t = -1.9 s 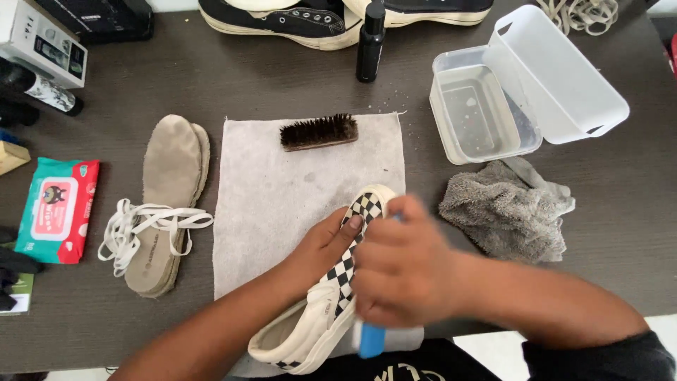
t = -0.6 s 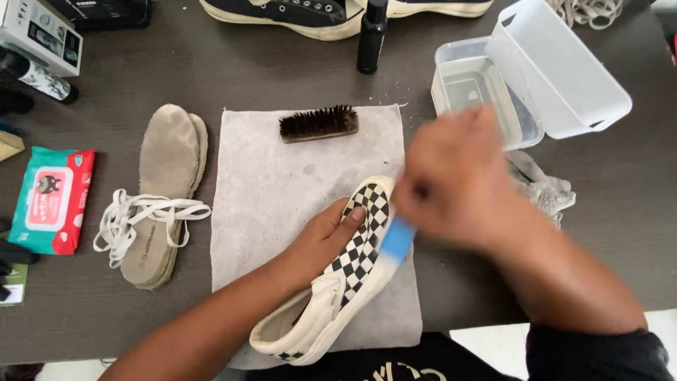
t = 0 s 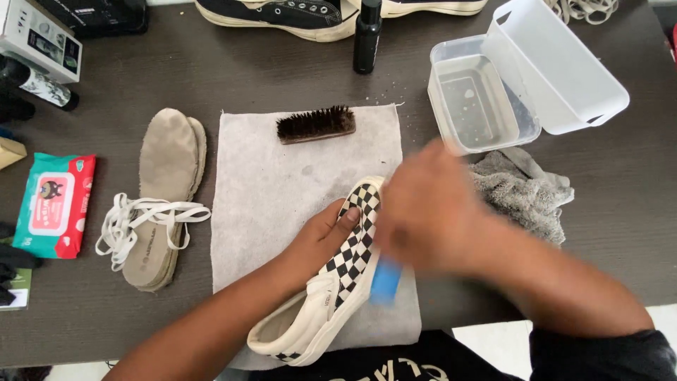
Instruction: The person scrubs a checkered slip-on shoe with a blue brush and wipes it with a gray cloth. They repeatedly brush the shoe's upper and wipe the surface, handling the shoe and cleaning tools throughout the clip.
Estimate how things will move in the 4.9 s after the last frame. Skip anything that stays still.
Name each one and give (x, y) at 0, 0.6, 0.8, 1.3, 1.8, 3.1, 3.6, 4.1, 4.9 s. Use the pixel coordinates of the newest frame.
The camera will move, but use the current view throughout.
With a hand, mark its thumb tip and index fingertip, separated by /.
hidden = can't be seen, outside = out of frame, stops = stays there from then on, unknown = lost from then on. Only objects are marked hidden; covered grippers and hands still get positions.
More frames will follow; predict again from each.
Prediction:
blue brush with white bristles: (389, 267) (382, 295) (408, 214) (393, 279) (400, 263) (390, 266) (366, 304) (398, 236) (398, 221)
left hand: (356, 209)/(370, 215) (353, 209)/(369, 220) (354, 208)/(366, 224) (353, 209)/(366, 225) (351, 209)/(357, 229) (351, 207)/(365, 222) (349, 206)/(361, 220) stops
right hand: (392, 202)/(407, 227) (391, 237)/(398, 256) (418, 172)/(418, 183) (406, 222)/(411, 221) (407, 217)/(419, 235) (413, 212)/(412, 216) (368, 267)/(388, 282) (407, 199)/(426, 194) (410, 170)/(422, 180)

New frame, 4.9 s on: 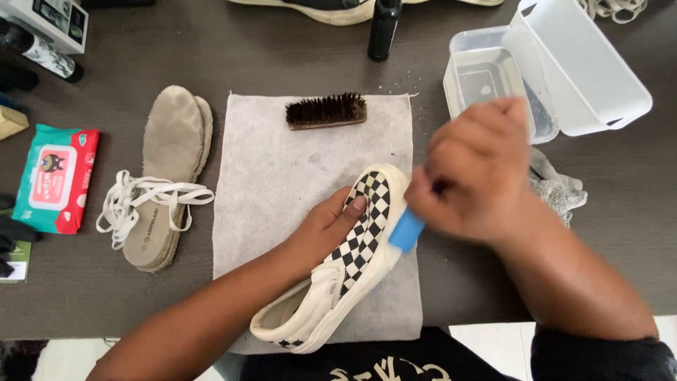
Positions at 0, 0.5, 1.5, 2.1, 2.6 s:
blue brush with white bristles: (413, 217) (367, 297) (411, 222) (405, 265) (414, 216)
right hand: (429, 165)/(441, 176) (383, 238)/(390, 261) (426, 175)/(438, 194) (419, 208)/(422, 227) (421, 162)/(447, 189)

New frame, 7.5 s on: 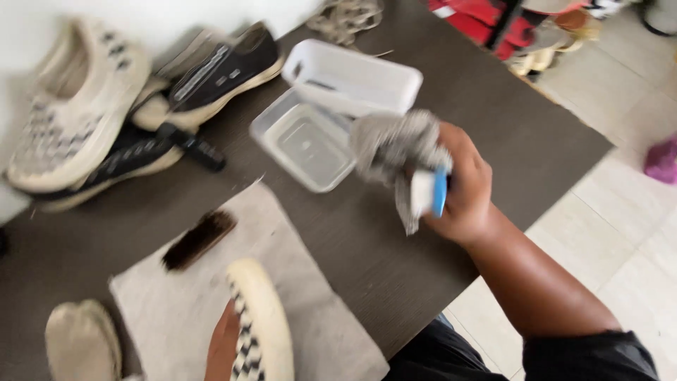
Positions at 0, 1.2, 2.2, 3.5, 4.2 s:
checkered slip-on shoe: hidden (260, 378) (260, 374) (258, 362) (261, 362)
blue brush with white bristles: (434, 190) outside outside (476, 241) (426, 184)
gray cloth: (397, 153) (265, 321) (292, 351) (391, 229) (376, 222)
right hand: (414, 173)/(428, 133) (283, 373)/(271, 337) outside (417, 238)/(412, 203) (409, 199)/(402, 174)

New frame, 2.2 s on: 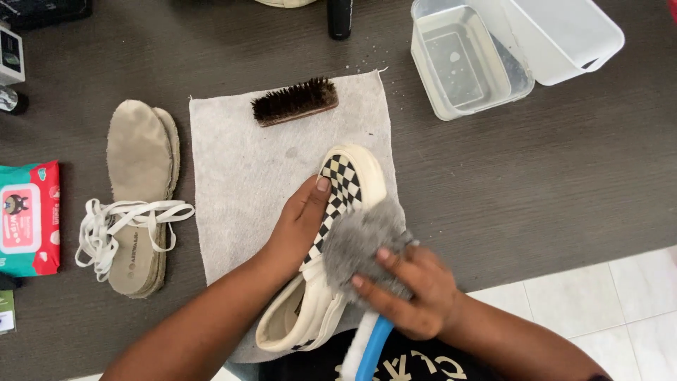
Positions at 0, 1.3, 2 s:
blue brush with white bristles: (373, 333) (640, 239) (571, 160)
gray cloth: (365, 250) (546, 183) (484, 174)
left hand: (325, 179)/(338, 202) (318, 171)/(335, 167) (318, 169)/(328, 166)
right hand: (361, 291)/(358, 279) (563, 206)/(582, 168) (540, 167)/(547, 138)

